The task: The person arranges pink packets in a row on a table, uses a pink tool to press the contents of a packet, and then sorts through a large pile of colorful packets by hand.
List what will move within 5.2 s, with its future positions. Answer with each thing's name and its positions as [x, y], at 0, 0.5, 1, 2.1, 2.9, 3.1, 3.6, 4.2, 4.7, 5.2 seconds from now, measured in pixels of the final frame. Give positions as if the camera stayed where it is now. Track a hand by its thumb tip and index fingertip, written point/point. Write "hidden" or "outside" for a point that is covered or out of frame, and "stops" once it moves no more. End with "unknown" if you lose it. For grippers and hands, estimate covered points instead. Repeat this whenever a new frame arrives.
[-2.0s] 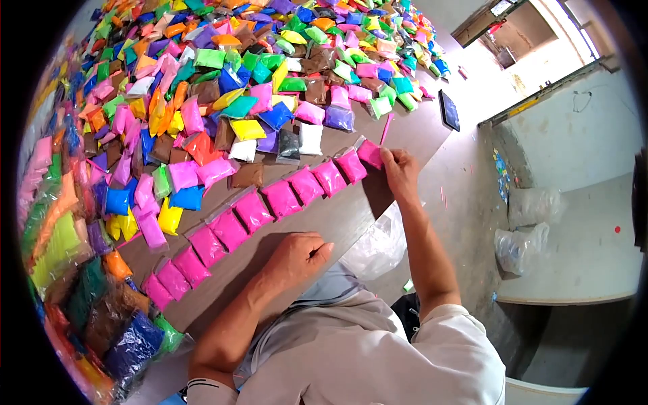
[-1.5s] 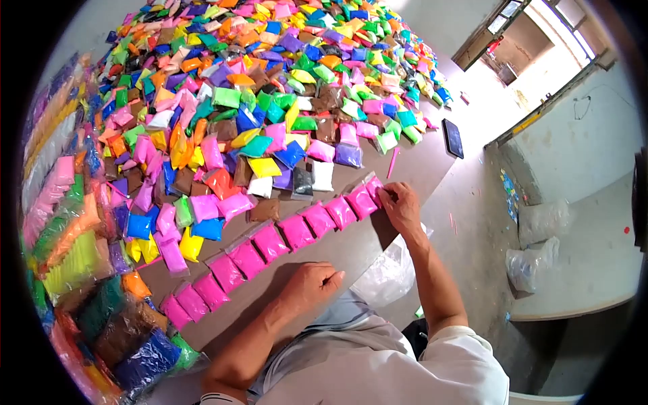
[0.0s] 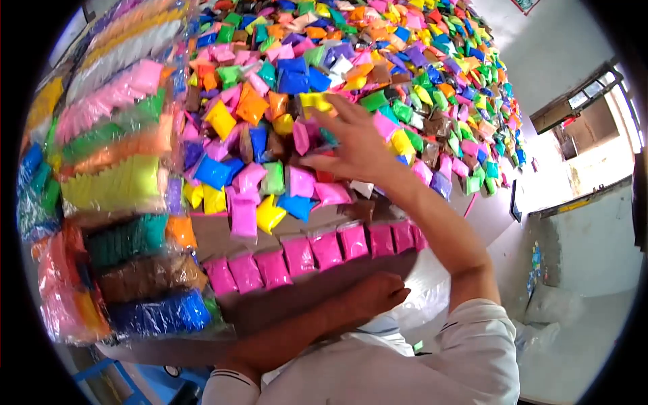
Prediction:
left hand: [408, 293]/[394, 297] [408, 294]/[393, 297] [409, 294]/[392, 296] [409, 292]/[395, 295] [410, 292]/[396, 296] [409, 293]/[395, 295] [408, 295]/[397, 297] [397, 301]/[391, 301] [408, 291]/[404, 292] [406, 292]/[400, 297]
right hand: [311, 162]/[313, 111] [351, 191]/[352, 139] [326, 156]/[318, 121] [494, 157]/[507, 161] [461, 150]/[476, 152] [459, 146]/[472, 150] [454, 128]/[460, 133] [479, 95]/[477, 87] [473, 85]/[479, 85] [490, 94]/[484, 93]

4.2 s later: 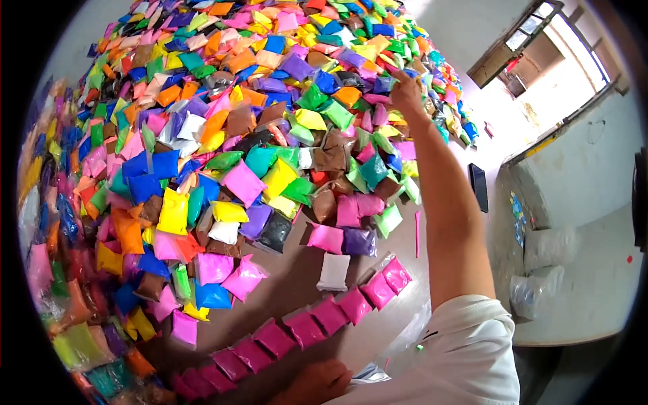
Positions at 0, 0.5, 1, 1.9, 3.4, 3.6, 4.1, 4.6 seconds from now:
pink packet: hidden hidden [400, 74] [379, 342] [411, 257] [410, 258] [409, 263] [411, 265]
right hand: [396, 83]/[391, 73] [388, 70]/[396, 66] [410, 78]/[403, 78] [380, 352]/[369, 349] [412, 261]/[410, 258] [412, 261]/[417, 250] [399, 279]/[405, 268] [366, 304]/[369, 297]

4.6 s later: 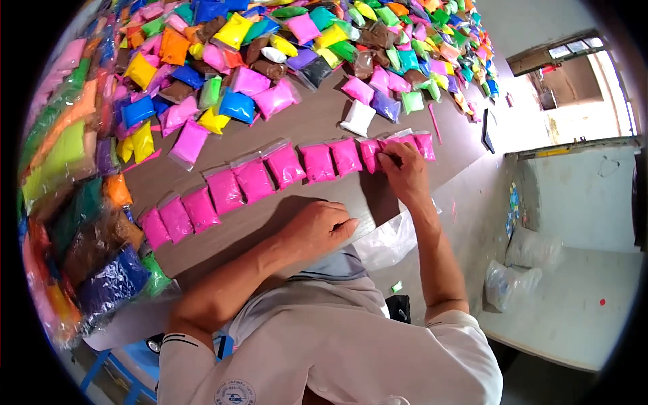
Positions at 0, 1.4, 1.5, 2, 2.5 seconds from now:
left hand: [355, 224]/[336, 228] [357, 225]/[359, 211] [356, 223]/[363, 213] [348, 231]/[348, 227] [357, 224]/[339, 226]
right hand: [382, 158]/[386, 153] [224, 203]/[236, 185] [203, 209]/[212, 186] [179, 234]/[166, 216] [381, 186]/[380, 194]

